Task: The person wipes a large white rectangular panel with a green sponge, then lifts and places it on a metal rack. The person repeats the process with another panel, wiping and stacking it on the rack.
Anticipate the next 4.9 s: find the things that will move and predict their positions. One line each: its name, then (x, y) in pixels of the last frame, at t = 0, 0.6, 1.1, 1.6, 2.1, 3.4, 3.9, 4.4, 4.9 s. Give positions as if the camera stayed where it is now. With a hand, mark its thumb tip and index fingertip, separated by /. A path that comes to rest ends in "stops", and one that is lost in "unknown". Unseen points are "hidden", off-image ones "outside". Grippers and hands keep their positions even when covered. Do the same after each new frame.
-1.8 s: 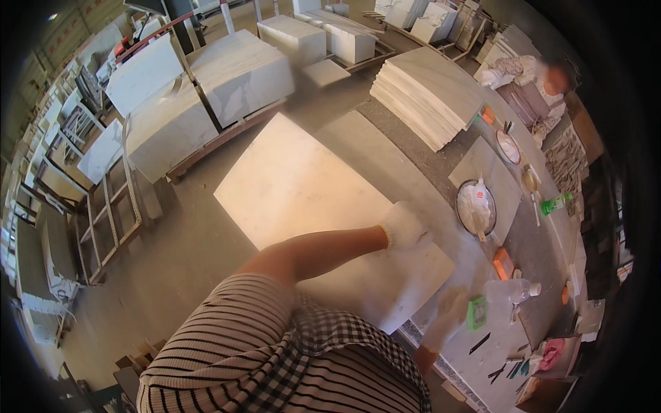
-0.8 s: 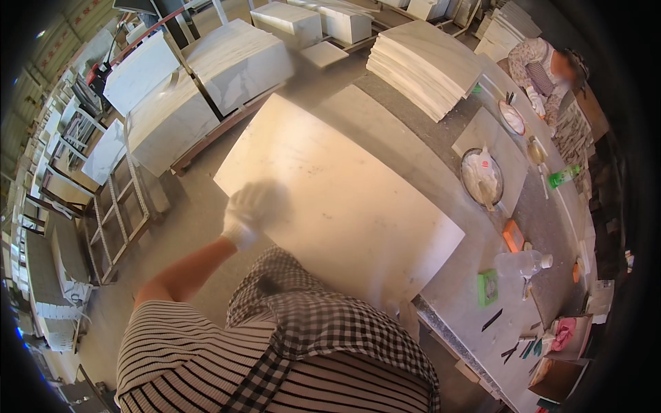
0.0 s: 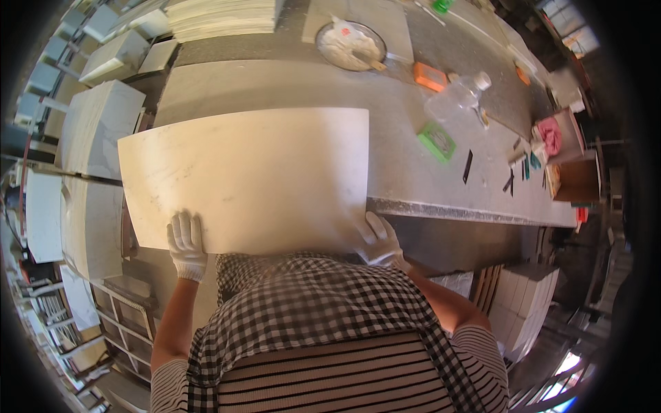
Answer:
white marble panel: (253, 181) (262, 185) (258, 187) (251, 59) (257, 50) (239, 56) (235, 60) (251, 48) (252, 51)
thin black scraper blade: (468, 166) (468, 166) (468, 166) hidden hidden (463, 190) (412, 148) (352, 108) (353, 108)
left hand: (197, 232)/(193, 212) (184, 235)/(179, 207) (160, 237)/(172, 207) (112, 81)/(111, 58) (174, 28)/outside (183, 18)/outside (181, 23)/(163, 4) (180, 33)/(159, 8) (178, 40)/(160, 14)
right hand: (356, 243)/(348, 233) (371, 236)/(372, 217) (388, 230)/(379, 218) (414, 40)/(408, 34) (416, 45)/(407, 36) (454, 201)/(462, 192) (380, 111)/(380, 107) (370, 106)/(367, 104) (366, 110)/(373, 113)

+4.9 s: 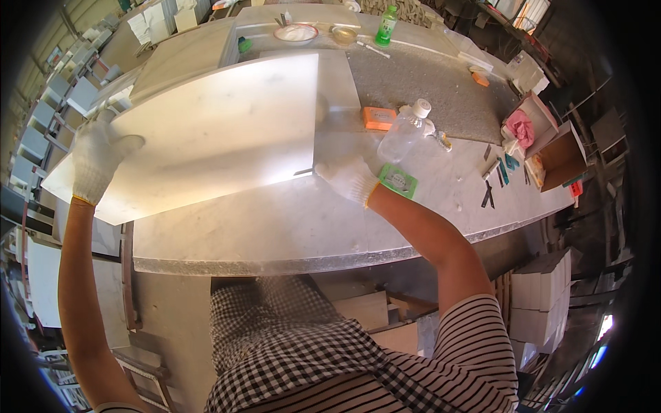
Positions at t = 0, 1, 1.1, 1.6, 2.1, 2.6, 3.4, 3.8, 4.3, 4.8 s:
white marble panel: (207, 134) (203, 140) (202, 139) (199, 140) (199, 141) (200, 142) (198, 149) (196, 155) (155, 184) (154, 240)
thin black scraper blade: (306, 171) (306, 173) (305, 174) (310, 172) (311, 171) (310, 169) (352, 187) (389, 205) hidden hidden
left hand: (136, 141)/(117, 116) (137, 135)/(117, 114) (136, 134)/(116, 111) (136, 131)/(119, 103) (138, 130)/(115, 110) (137, 133)/(118, 111) (143, 144)/(117, 123) (141, 154)/(125, 136) (147, 155)/(134, 151) (148, 240)/(142, 237)
right hand: (321, 170)/(329, 170) (326, 168)/(327, 169) (325, 165)/(326, 166) (334, 163)/(332, 162) (336, 166)/(334, 167) (337, 165)/(338, 167) (359, 197)/(367, 194) (393, 212)/(394, 200) (397, 211)/(404, 204) (384, 203)/(373, 202)

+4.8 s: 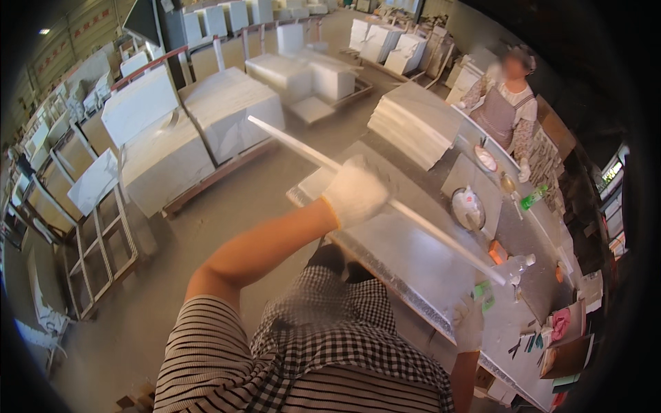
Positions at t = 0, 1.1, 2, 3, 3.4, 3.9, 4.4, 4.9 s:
white marble panel: (382, 198) (343, 240) (350, 247) (351, 251) (355, 250) (350, 246) (351, 232) (356, 238)
left hand: (378, 194)/(375, 188) (328, 281)/(341, 271) (298, 267)/(295, 245) (251, 244)/(264, 257) (268, 243)/(273, 243) (276, 264)/(274, 267) (265, 245)/(263, 251) (255, 206)/(240, 207)
right hand: (472, 301)/(464, 297) (432, 305)/(420, 307) (422, 323)/(410, 328) (435, 320)/(451, 310) (418, 333)/(440, 323) (430, 322)/(446, 312) (463, 261)/(465, 256) (453, 260)/(449, 256)

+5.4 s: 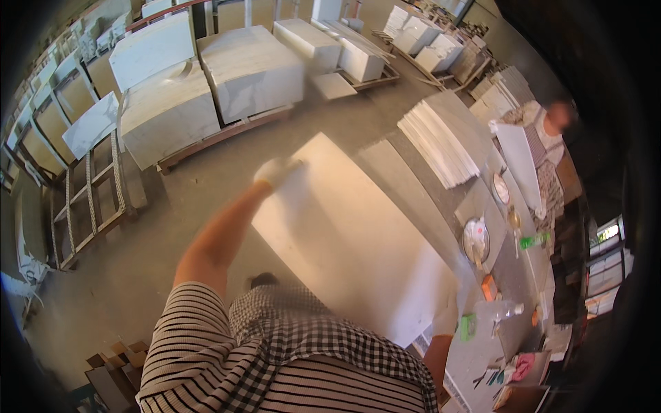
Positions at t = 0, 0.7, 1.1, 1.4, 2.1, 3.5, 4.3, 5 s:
white marble panel: (351, 237) (248, 247) (161, 261) (129, 274) (70, 260) (13, 208) (20, 196) (32, 185)
left hand: (302, 163)/(289, 170) (148, 223)/(161, 241) (112, 335)/(128, 328) (127, 374)/(134, 363) (106, 377)/(103, 363) unknown
right hand: (452, 291)/(446, 285) (398, 217)/(385, 216) (209, 154)/(211, 164) (132, 160)/(141, 167) (59, 162)/(65, 169) (43, 135)/(42, 146) (36, 139)/(35, 151) (53, 137)/(52, 145)

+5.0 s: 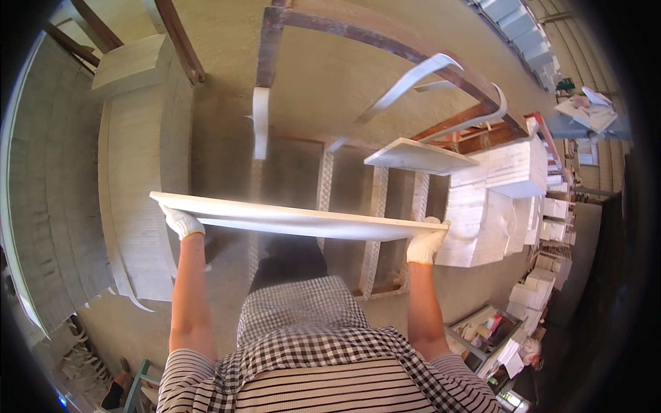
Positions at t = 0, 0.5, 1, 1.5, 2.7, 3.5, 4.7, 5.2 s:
white marble panel: (305, 221) (304, 190) (304, 196) (297, 208) (296, 216) (297, 169) (291, 164) (295, 162)
white padding strip: (260, 122) (260, 122) (260, 122) (260, 122) (260, 122) (260, 122) (260, 122) (227, 100)
left hand: (158, 200)/(167, 193) (185, 169)/(193, 165) (199, 178)/(198, 178) (197, 191)/(205, 190) (273, 214)/(273, 211) (261, 159)/(263, 157) stops
right hand: (451, 223)/(431, 221) (420, 190)/(406, 189) (404, 183)/(387, 188) (405, 200)/(390, 200) (365, 214)/(359, 214) (360, 168)/(354, 168) (292, 141)/(293, 132) (213, 110)/(208, 124)

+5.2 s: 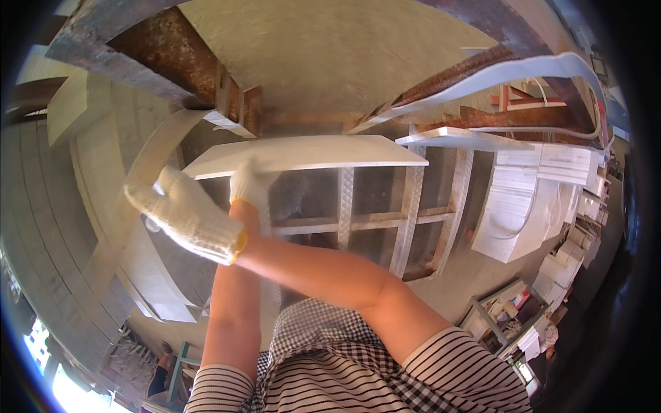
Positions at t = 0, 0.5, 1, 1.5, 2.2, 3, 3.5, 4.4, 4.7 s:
white marble panel: (305, 153) (307, 145) (305, 130) stops
white padding strip: (145, 170) (123, 149) (116, 147) (119, 182) (166, 167) (179, 149) stops
left hand: (254, 160)/(257, 154) (249, 138)/(253, 140) (250, 125)/(257, 129) (195, 173)/(222, 162) (172, 146)/(200, 149) (208, 121)/(219, 124) (220, 127)/(226, 126) (209, 118)/(219, 122) (213, 122)/(221, 123)
right hand: (134, 191)/(143, 197) (107, 173)/(111, 173) (110, 169)/(110, 163) (131, 185)/(127, 187) (268, 161)/(266, 167) (387, 117)/(374, 121) (394, 109)/(379, 119) (388, 113)/(383, 120) (386, 109)/(377, 119)

